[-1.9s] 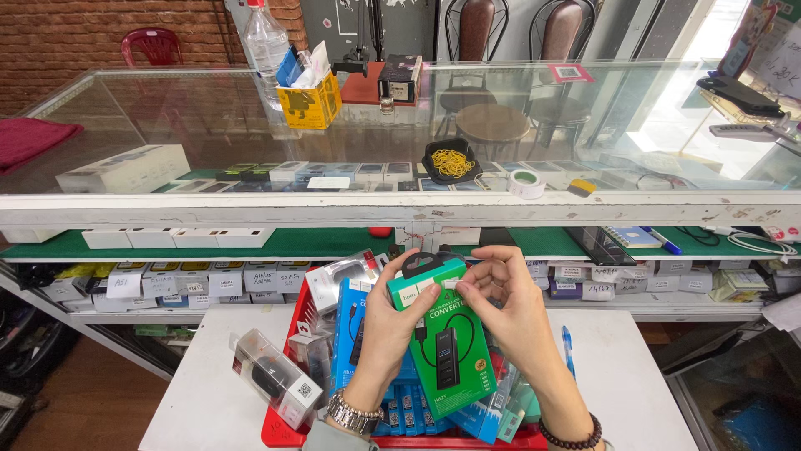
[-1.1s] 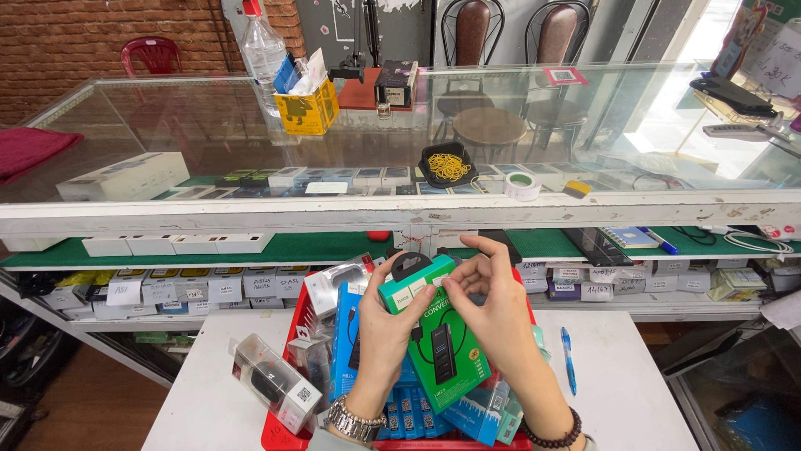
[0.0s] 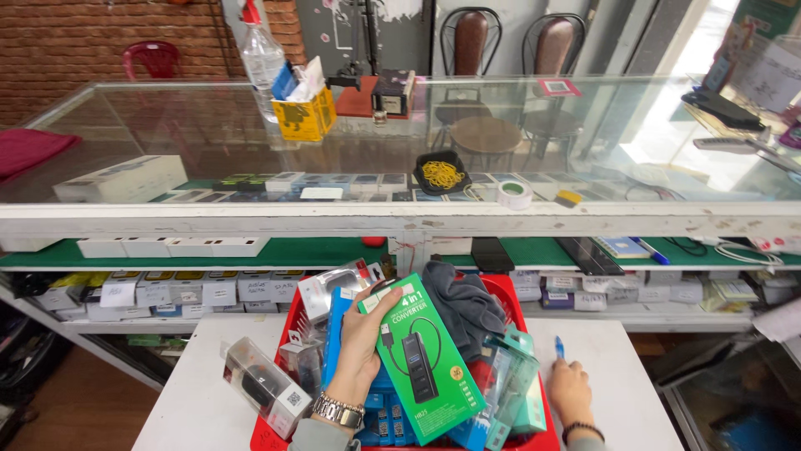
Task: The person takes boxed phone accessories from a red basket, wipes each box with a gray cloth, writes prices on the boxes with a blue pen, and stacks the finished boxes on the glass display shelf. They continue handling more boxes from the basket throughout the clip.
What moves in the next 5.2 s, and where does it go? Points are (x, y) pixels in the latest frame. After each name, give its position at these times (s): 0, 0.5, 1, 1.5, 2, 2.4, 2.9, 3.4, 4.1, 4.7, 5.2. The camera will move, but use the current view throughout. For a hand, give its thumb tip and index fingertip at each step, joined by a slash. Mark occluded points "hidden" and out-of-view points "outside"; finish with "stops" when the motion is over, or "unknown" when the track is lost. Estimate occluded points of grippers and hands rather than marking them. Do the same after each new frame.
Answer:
green converter box: (421, 358) (419, 352) (408, 368) (408, 368) (408, 368) (407, 359) (418, 380) (425, 342) stops
blue pen: (561, 358) (556, 277) (409, 317) (407, 309) (408, 306) (435, 304) (450, 296) (459, 310) (451, 281) (474, 267) (559, 269)
left hand: (398, 293)/(389, 281) (382, 297)/(389, 291) (369, 298)/(340, 265) (411, 286)/(403, 256) (415, 279)/(406, 256) (370, 297)/(362, 289) (402, 336)/(393, 308) (381, 288)/(365, 246) (402, 301)/(402, 284) (402, 303)/(404, 289) (397, 298)/(398, 287)
right hand: (549, 360)/(551, 350) (549, 281)/(528, 285) (407, 309)/(388, 304) (407, 305)/(392, 303) (408, 299)/(389, 303) (439, 285)/(422, 307) (455, 287)/(433, 295) (432, 306)/(442, 296) (424, 291)/(430, 267) (461, 255)/(454, 243) (534, 243)/(528, 239)

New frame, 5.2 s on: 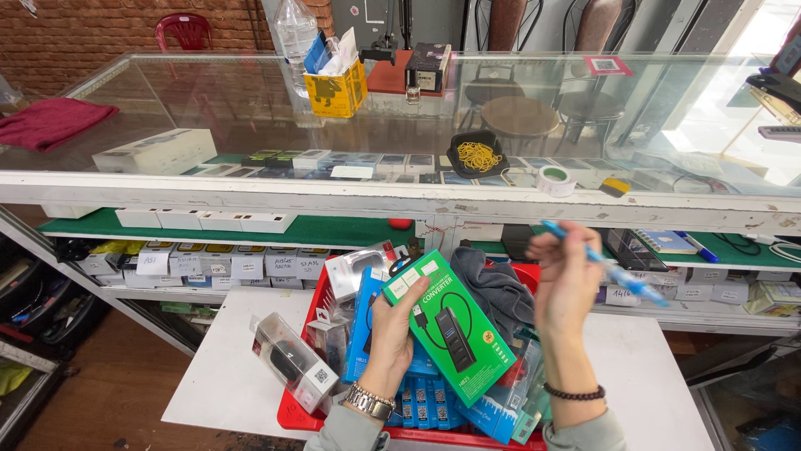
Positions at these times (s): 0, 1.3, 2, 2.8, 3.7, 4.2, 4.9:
green converter box: (448, 328) (447, 330) (446, 331) (446, 328) (446, 306) (401, 189) (391, 165)
blue pen: (603, 263) (504, 277) (501, 292) (501, 288) (522, 316) (486, 271) (469, 302)
blue converter box: (418, 299) (418, 299) (418, 299) (418, 299) (418, 299) (418, 299) (434, 307)
left hand: (424, 283)/(424, 272) (415, 277)/(423, 273) (420, 279)/(427, 276) (418, 278)/(427, 275) (401, 243)/(414, 243) (394, 201)/(376, 192) (419, 276)/(396, 246)
right hand: (574, 233)/(566, 229) (446, 273)/(456, 272) (444, 279)/(453, 279) (446, 276)/(454, 277) (472, 311)/(468, 297) (460, 251)/(459, 236) (446, 282)/(461, 267)

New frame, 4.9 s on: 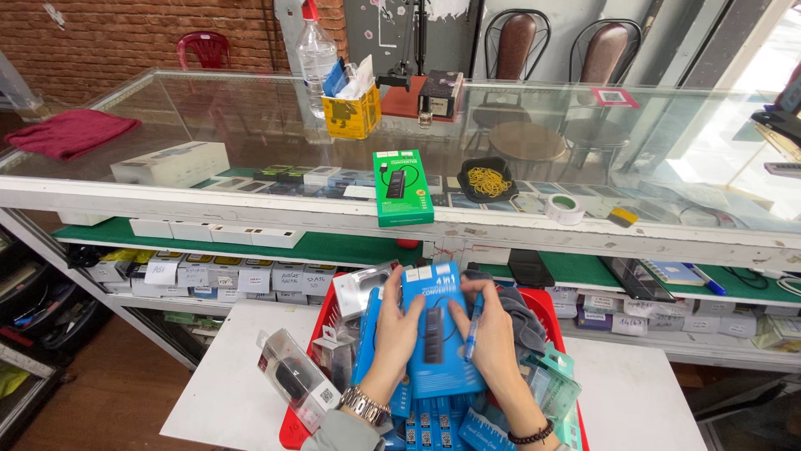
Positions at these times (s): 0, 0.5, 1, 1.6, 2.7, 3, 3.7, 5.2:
blue pen: (474, 326) (532, 328) (509, 306) (507, 307) (518, 303) (518, 318) (500, 279) (482, 305)
blue converter box: (439, 330) (456, 345) (459, 350) (460, 349) (457, 347) (445, 329) (361, 184) (402, 179)
blue converter box: (376, 351) (376, 351) (376, 351) (376, 351) (376, 351) (376, 351) (376, 351) (412, 326)
left hand: (424, 296)/(403, 266) (434, 300)/(436, 288) (436, 304)/(439, 295) (439, 305)/(441, 296) (438, 302)/(440, 292) (403, 265)/(417, 267) (350, 221)/(337, 206) (398, 276)/(399, 269)
right hand: (451, 304)/(467, 290) (491, 289)/(481, 271) (454, 294)/(460, 289) (453, 294)/(460, 289) (464, 288)/(468, 283) (478, 305)/(473, 283) (467, 253)/(455, 245) (451, 296)/(450, 269)

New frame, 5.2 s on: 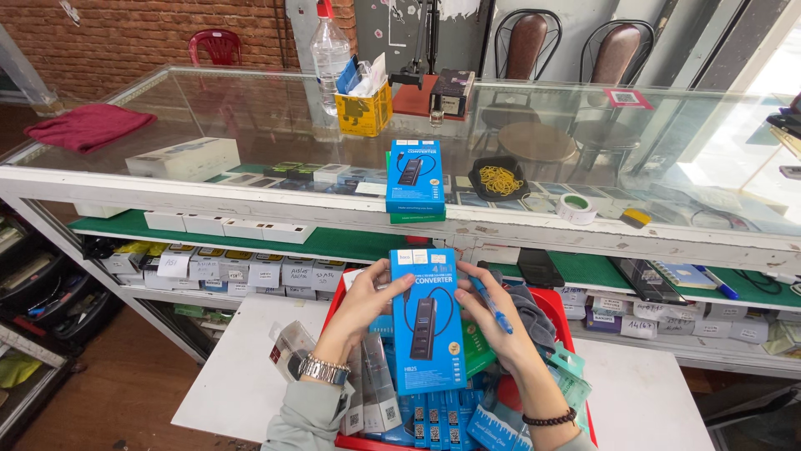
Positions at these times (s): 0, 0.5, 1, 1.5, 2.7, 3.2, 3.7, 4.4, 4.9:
blue pen: (491, 304) (509, 328) (492, 329) (480, 325) (488, 326) (541, 302) (570, 313) (582, 209) (507, 288)
blue converter box: (427, 321) (460, 338) (475, 356) (476, 363) (470, 364) (464, 355) (482, 350) (499, 350) (483, 350)
roll of white price labels: (577, 208) (577, 208) (577, 208) (577, 208) (577, 208) (577, 208) (577, 208) (569, 207) (492, 268)
left hand: (408, 274)/(408, 267) (426, 276)/(437, 274) (446, 287)/(449, 291) (459, 289)/(453, 296) (453, 284)/(448, 296) (430, 279)/(436, 288) (440, 274)/(446, 283) (458, 279)/(469, 301) (435, 276)/(453, 284)
right hand: (460, 295)/(459, 268) (474, 305)/(475, 273) (467, 301)/(474, 286) (469, 296)/(475, 281) (466, 298)/(483, 287) (543, 274)/(560, 271) (565, 285)/(572, 276) (566, 190)/(587, 179) (487, 272)/(492, 259)

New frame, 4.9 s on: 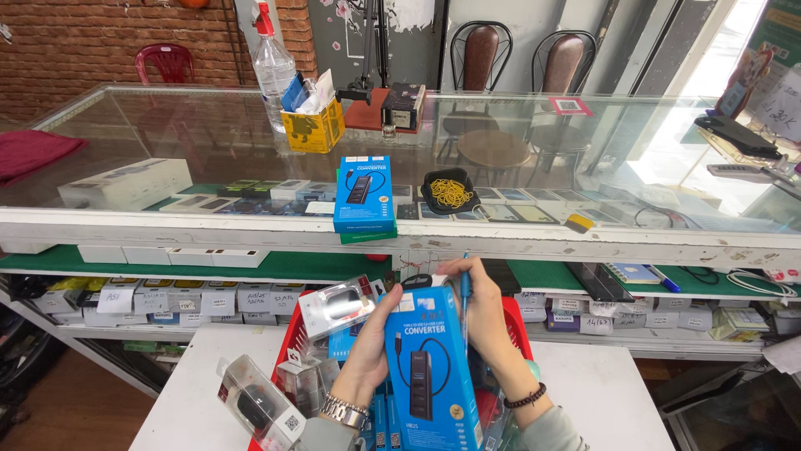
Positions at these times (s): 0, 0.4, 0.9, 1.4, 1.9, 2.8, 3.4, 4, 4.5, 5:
blue pen: (466, 298) (472, 321) (508, 313) (518, 317) (510, 315) (468, 336) (458, 335) (440, 335) (497, 332) (494, 340)
blue converter box: (429, 371) (414, 383) (380, 396) (372, 394) (395, 388) (417, 363) (417, 360) (418, 359) (425, 365) (430, 363)
roll of white price labels: (446, 281) (441, 297) (409, 324) (409, 328) hidden hidden hidden hidden hidden hidden
left hand: (395, 290)/(415, 297) (388, 300)/(408, 306) (373, 317)/(393, 320) (368, 314)/(383, 317) (385, 301)/(404, 312) (395, 296)/(404, 312) (377, 295)/(400, 313) (376, 294)/(400, 311) (370, 296)/(400, 308) (382, 296)/(406, 312)
right hand: (445, 283)/(449, 270) (438, 296)/(445, 277) (451, 327)/(451, 299) (460, 322)/(461, 302) (468, 283)/(485, 271) (427, 301)/(444, 287) (422, 298)/(438, 285) (421, 296)/(438, 280) (474, 285)/(472, 278) (431, 306)/(441, 304)

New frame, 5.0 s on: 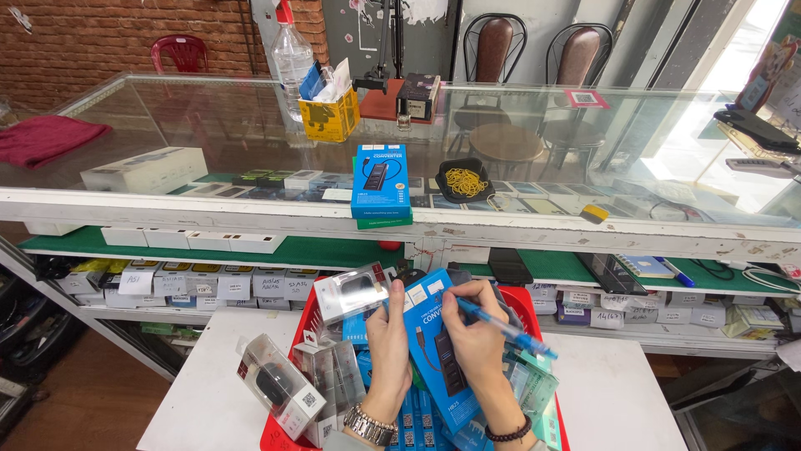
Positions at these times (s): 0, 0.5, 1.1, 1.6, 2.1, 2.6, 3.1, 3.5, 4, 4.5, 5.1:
blue pen: (506, 328) (500, 332) (505, 333) (523, 329) (482, 267) (498, 231) (502, 316) (482, 328) (490, 310) (489, 320) (508, 320)
blue converter box: (442, 350) (444, 350) (444, 350) (442, 348) (401, 229) (393, 171) stops
roll of white price labels: hidden hidden hidden hidden (372, 293) (376, 282) (457, 289) (436, 292) (417, 328) (418, 332) (426, 320)
left hand: (395, 284)/(417, 300) (398, 286)/(418, 304) (400, 288)/(421, 306) (396, 285)/(419, 295) (342, 274)/(380, 274) (383, 289)/(355, 255) (457, 309)/(437, 267) (442, 290)/(444, 274) (421, 301)/(431, 312) (422, 301)/(434, 319) (426, 286)/(423, 311)
right hand: (443, 294)/(453, 292) (442, 295)/(449, 294) (447, 296)/(455, 296) (470, 288)/(473, 284) (429, 250)/(428, 238) (477, 205)/(454, 204) (466, 295)/(471, 269) (444, 314)/(458, 263) (449, 303)/(443, 294) (442, 313)/(447, 287) (476, 287)/(493, 274)

